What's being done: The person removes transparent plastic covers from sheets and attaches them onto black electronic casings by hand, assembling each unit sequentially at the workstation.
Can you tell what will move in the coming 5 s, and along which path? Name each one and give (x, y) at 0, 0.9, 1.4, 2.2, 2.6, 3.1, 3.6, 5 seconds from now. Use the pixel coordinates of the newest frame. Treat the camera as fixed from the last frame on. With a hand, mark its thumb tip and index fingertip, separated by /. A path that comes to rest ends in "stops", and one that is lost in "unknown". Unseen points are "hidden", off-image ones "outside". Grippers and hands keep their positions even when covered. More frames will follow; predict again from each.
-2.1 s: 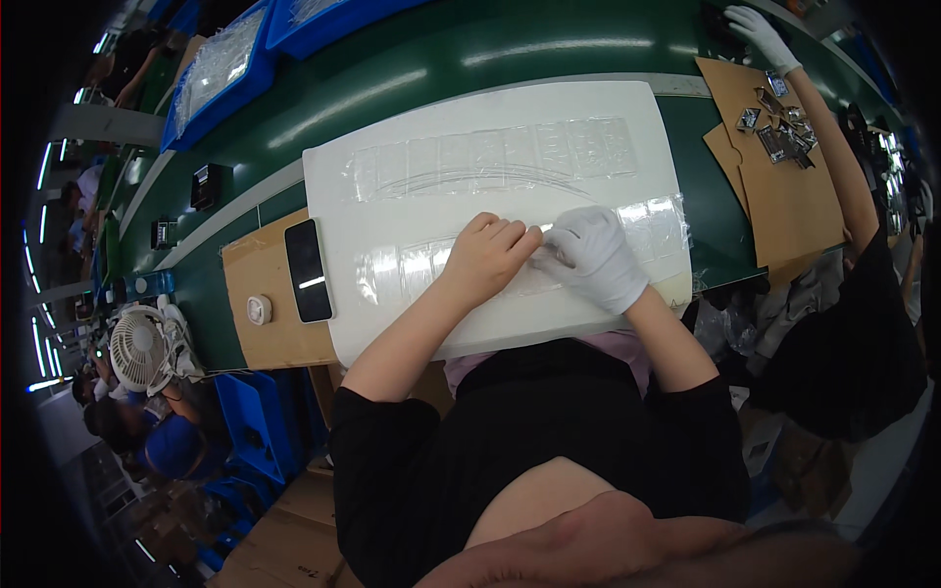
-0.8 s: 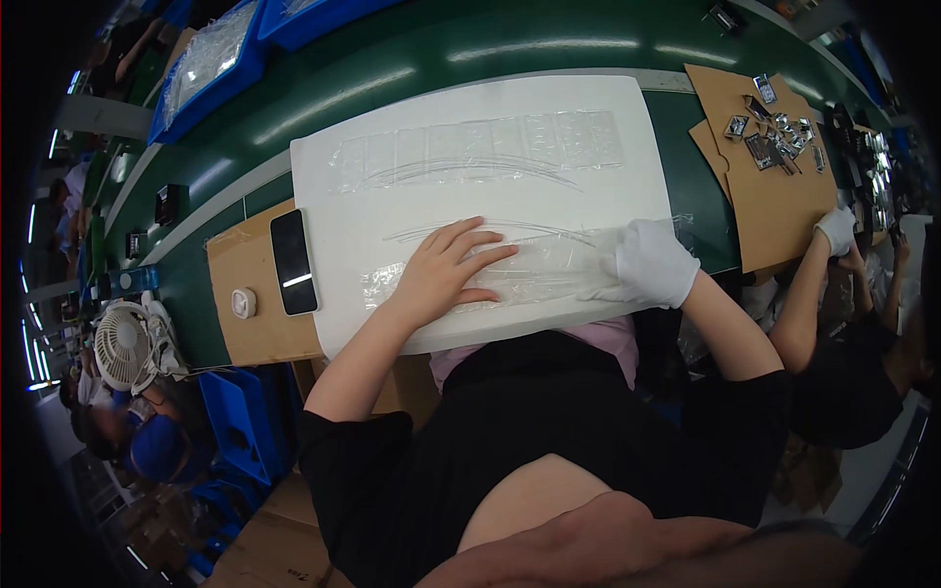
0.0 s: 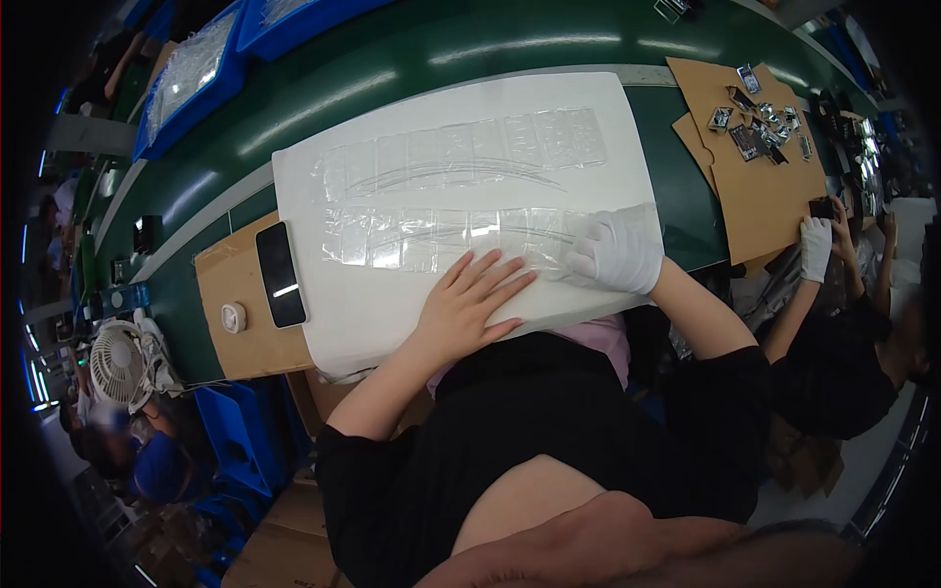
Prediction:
clear plastic strip of covers: (478, 240) (492, 234) (496, 230) (486, 259) (501, 255) (495, 250) (506, 243) (488, 244)
right hand: (575, 261)/(582, 258) (613, 245)/(634, 231) (647, 237)/(654, 236) (622, 210)/(624, 184) (442, 298)/(450, 273) (461, 286)/(476, 283) (484, 282)/(499, 267) (381, 249)/(370, 197)

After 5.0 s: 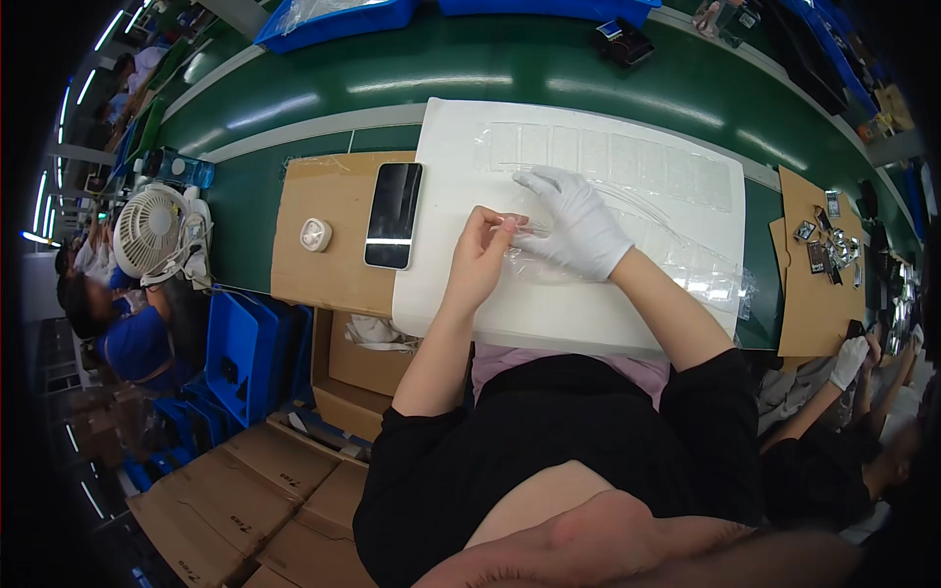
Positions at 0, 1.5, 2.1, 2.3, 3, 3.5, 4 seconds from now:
clear plastic strip of covers: (625, 265) (648, 252) (648, 252) (648, 252) (635, 254) (622, 266) (603, 260)
black electronic casing: (623, 43) (546, 25) (711, 136) (722, 156) (668, 74) stops
small transparent cover: (529, 231) (753, 129) (790, 164) (748, 181) (664, 63) stops
left hand: (510, 226)/(511, 219) (550, 56)/(536, 39) (644, 57)/(661, 98) (651, 69)/(670, 112) (618, 142)/(599, 125) (585, 302)/(588, 288) (553, 285)/(558, 276)
right hand: (518, 231)/(525, 180) (730, 152)/(730, 134) (722, 166)/(719, 164) (718, 183)/(719, 182) (633, 286)/(642, 268) (628, 308)/(628, 303) (678, 311)/(681, 311)

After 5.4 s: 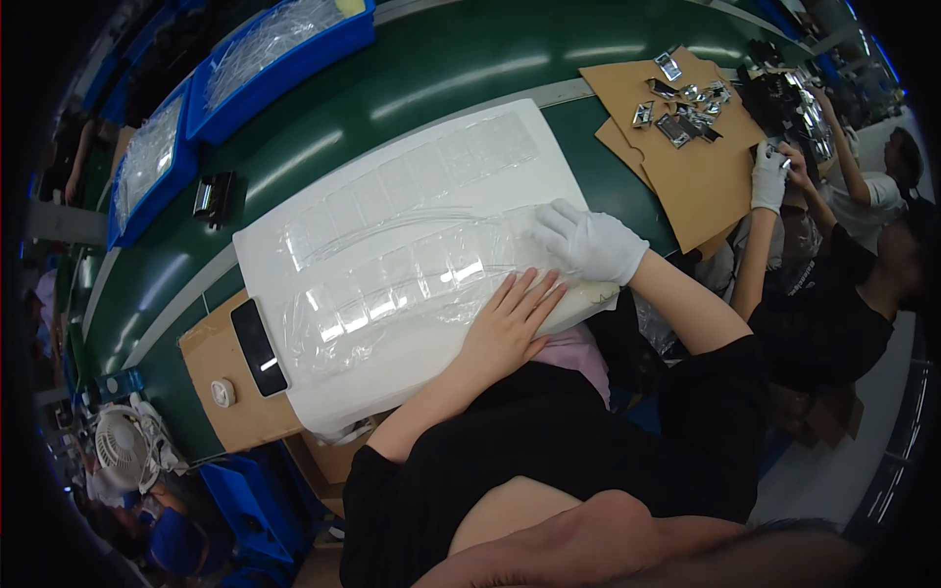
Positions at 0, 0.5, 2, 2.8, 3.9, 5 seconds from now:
clear plastic strip of covers: (426, 279) (431, 267) (434, 251) (443, 248) (419, 248) (419, 248)
left hand: (549, 340)/(561, 285) (545, 337)/(564, 276) (548, 338)/(563, 281) (548, 337)/(562, 282) (218, 354)/(134, 263) (195, 413)/(141, 375)
right hand: (555, 248)/(541, 228) (550, 226)/(532, 205) (554, 242)/(565, 217) (641, 184)/(644, 185) (600, 199)/(596, 188) (602, 196)/(596, 192)

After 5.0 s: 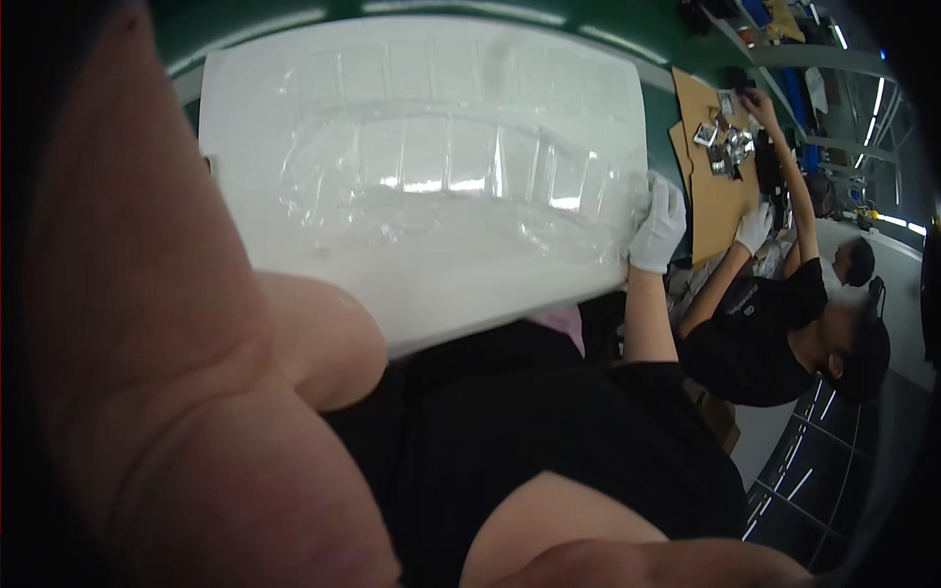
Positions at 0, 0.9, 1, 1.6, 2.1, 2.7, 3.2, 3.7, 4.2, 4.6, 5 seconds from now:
black electronic casing: (694, 15) (694, 15) (694, 15) (694, 15) (694, 15) (694, 15) (694, 15) (694, 15) outside outside (685, 153)
small transparent cover: (641, 191) (716, 179) (708, 176) (700, 194) (716, 208) (698, 323) (641, 302) (741, 236) (762, 213) (790, 215) (825, 231)
black smartphone: (197, 251) (197, 251) (197, 251) (192, 234) (192, 229) (192, 222) (181, 242) (196, 246) stops
right hand: (659, 188)/(649, 180) (648, 189)/(655, 169) (647, 184)/(650, 163) (645, 178)/(643, 159) (650, 179)/(676, 162) (597, 233)/(595, 232) (550, 259)/(555, 260) (609, 231)/(628, 213) (629, 216)/(643, 196) (643, 201)/(645, 192) (639, 172)/(640, 172)

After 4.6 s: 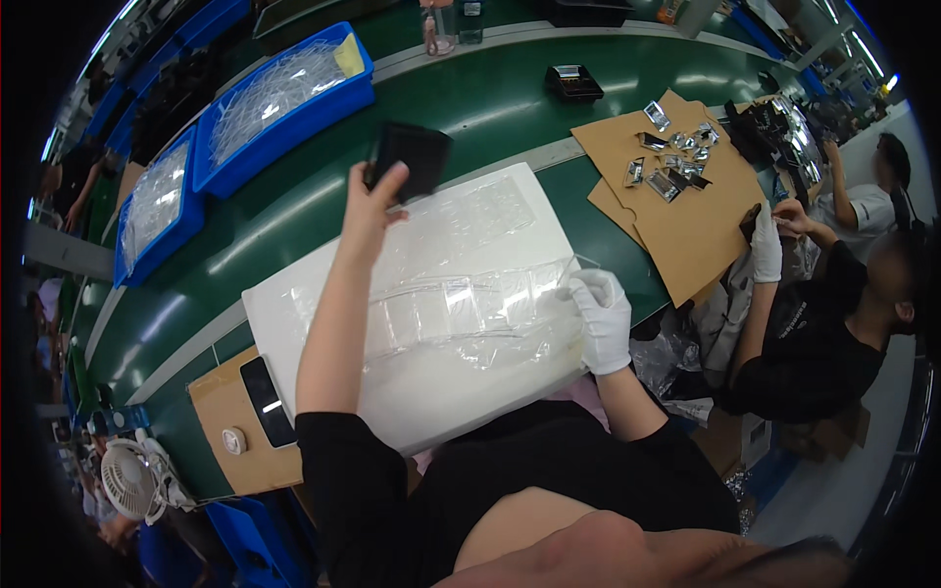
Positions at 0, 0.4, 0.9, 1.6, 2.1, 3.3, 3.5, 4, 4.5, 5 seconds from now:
black electronic casing: (409, 159) (397, 339) (446, 352) (363, 188) (97, 420) stops
black electronic casing: (573, 82) (573, 82) (573, 82) (573, 82) (573, 82) (573, 82) (573, 82) (573, 82) (302, 189) (377, 246)
small transparent cover: (568, 276) (446, 332) (482, 318) (303, 261) (230, 236) stops
small transparent cover: hidden hidden hidden hidden hidden hidden (559, 299) (544, 228) (470, 293) (402, 343)
left hand: (390, 164)/(382, 162) (417, 249)/(468, 265) (427, 257)/(477, 280) (360, 201)/(330, 188) (510, 360)/(524, 331) (518, 366)/(531, 332) (517, 365)/(531, 328) (527, 357)/(527, 308) (363, 180)/(339, 173) (337, 193)/(349, 188)
right hand: (570, 286)/(572, 275) (502, 286)/(504, 284) (510, 297)/(511, 297) (516, 311)/(511, 294) (535, 309)/(525, 292) (536, 305)/(531, 295) (530, 292)/(526, 280) (559, 192)/(555, 194) (558, 209)/(526, 206) (476, 256)/(471, 237)

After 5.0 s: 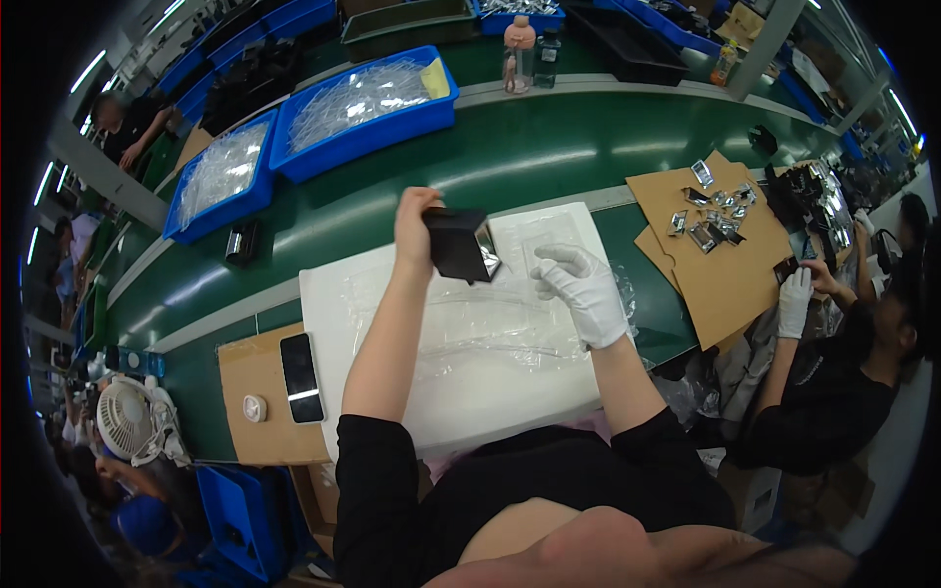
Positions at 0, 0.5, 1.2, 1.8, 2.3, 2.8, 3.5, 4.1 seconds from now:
black electronic casing: (460, 244) (478, 289) (492, 292) (446, 172) (369, 216) stops
small transparent cover: (535, 265) (484, 304) (498, 301) (445, 157) (357, 208) stops
left hand: (420, 199)/(431, 196) (450, 230)/(459, 232) (477, 232)/(486, 235) (458, 227)/(458, 201) (542, 374)/(556, 352) (543, 367)/(558, 342) (536, 375)/(553, 345) (525, 366)/(543, 342)
right hand: (540, 273)/(538, 256) (518, 292)/(518, 288) (534, 304)/(535, 304) (530, 324)/(526, 302) (552, 324)/(537, 301) (565, 316)/(547, 304) (560, 321)/(549, 307) (562, 273)/(563, 266)

